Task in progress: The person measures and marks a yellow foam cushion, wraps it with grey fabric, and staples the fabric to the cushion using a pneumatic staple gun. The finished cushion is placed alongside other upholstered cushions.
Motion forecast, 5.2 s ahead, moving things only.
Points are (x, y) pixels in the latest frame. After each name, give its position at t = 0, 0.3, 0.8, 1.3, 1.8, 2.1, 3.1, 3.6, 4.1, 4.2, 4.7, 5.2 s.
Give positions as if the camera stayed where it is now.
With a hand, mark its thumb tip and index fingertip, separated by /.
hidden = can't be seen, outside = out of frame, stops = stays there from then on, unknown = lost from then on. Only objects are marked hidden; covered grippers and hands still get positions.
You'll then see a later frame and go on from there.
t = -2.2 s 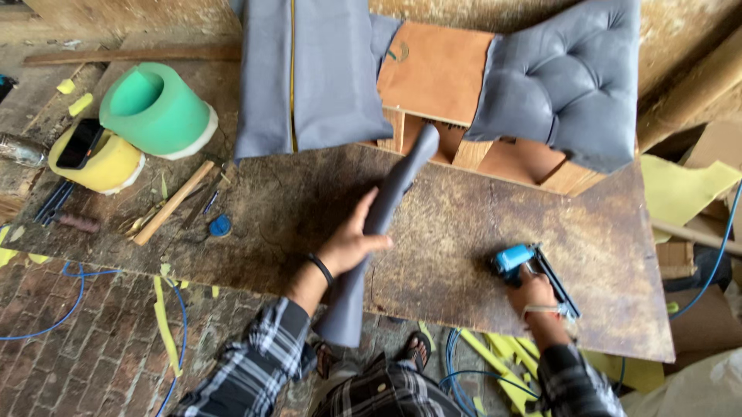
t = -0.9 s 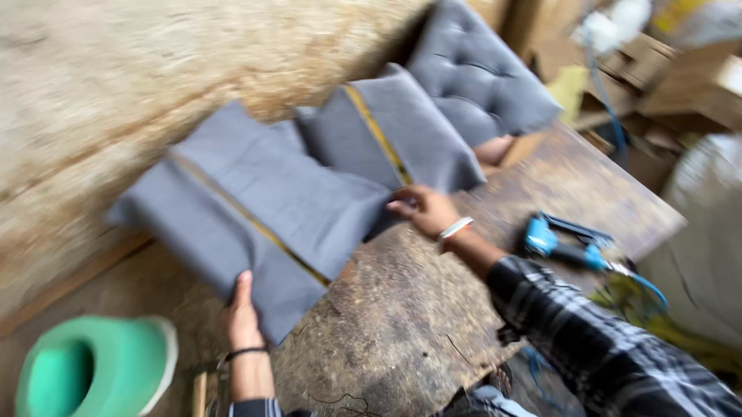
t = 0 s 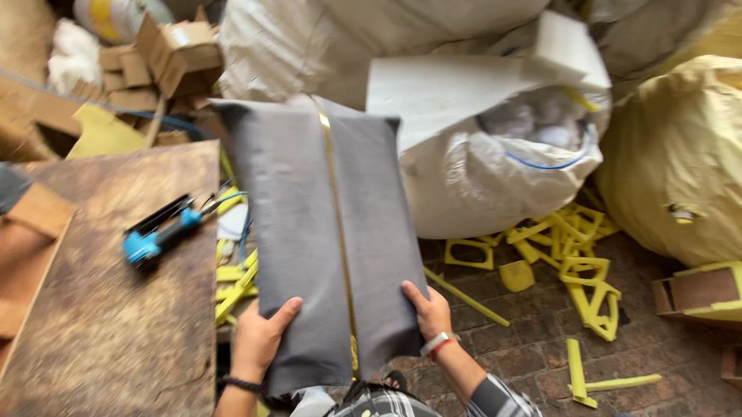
grey fabric piece with gold stripe: (330, 237) (461, 217) (522, 112) (511, 89) (491, 89) (491, 89) hidden hidden hidden hidden hidden hidden
grey tufted upholstered wooden frame: (26, 261) (26, 261) (26, 261) (26, 261) (26, 261) (26, 261) outside outside outside outside stops
left hand: (295, 303)/(281, 300) (370, 260)/(372, 259) (379, 210)/(384, 211) (351, 224)/(353, 225) (317, 233)/(318, 231) (244, 316)/(245, 311) outside outside outside outside outside outside
right hand: (407, 283)/(404, 286) (493, 277)/(484, 290) (533, 174)/(525, 193) (483, 152)/(483, 162) (421, 162)/(431, 153) (313, 214)/(309, 206) (58, 312)/(68, 307) (114, 262)/(127, 267) (81, 347)/(85, 348) (67, 362)/(78, 363) (65, 319)/(9, 308) (75, 313)/outside

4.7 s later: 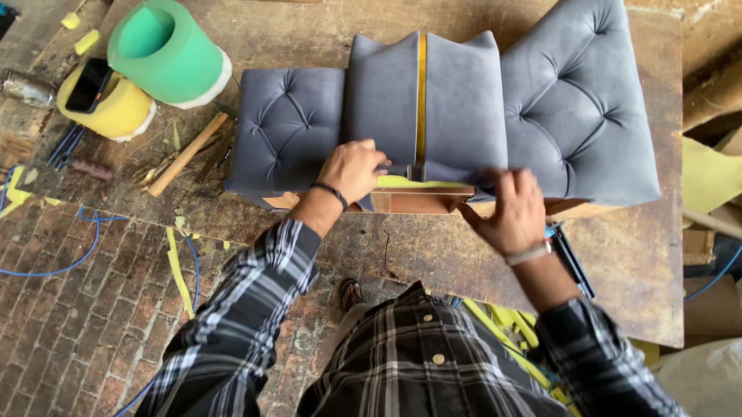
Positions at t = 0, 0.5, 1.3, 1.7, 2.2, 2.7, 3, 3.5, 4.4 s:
grey fabric piece with gold stripe: (424, 114) (420, 122) (421, 138) (424, 135) (424, 139) (419, 133) (415, 137) (415, 140) (417, 118)
left hand: (379, 171)/(380, 165) (388, 177)/(386, 168) (381, 164)/(370, 127) (320, 173)/(304, 138) (376, 161)/(345, 129) (507, 194)/(495, 145) (549, 205)/(548, 153) (520, 247)/(542, 195) (362, 185)/(373, 124)
right hand: (464, 206)/(490, 172) (471, 206)/(495, 145) (482, 203)/(497, 148) (489, 198)/(501, 146) (485, 208)/(504, 150) (486, 202)/(502, 156) (482, 232)/(491, 208) (480, 226)/(494, 192) (472, 208)/(480, 138)

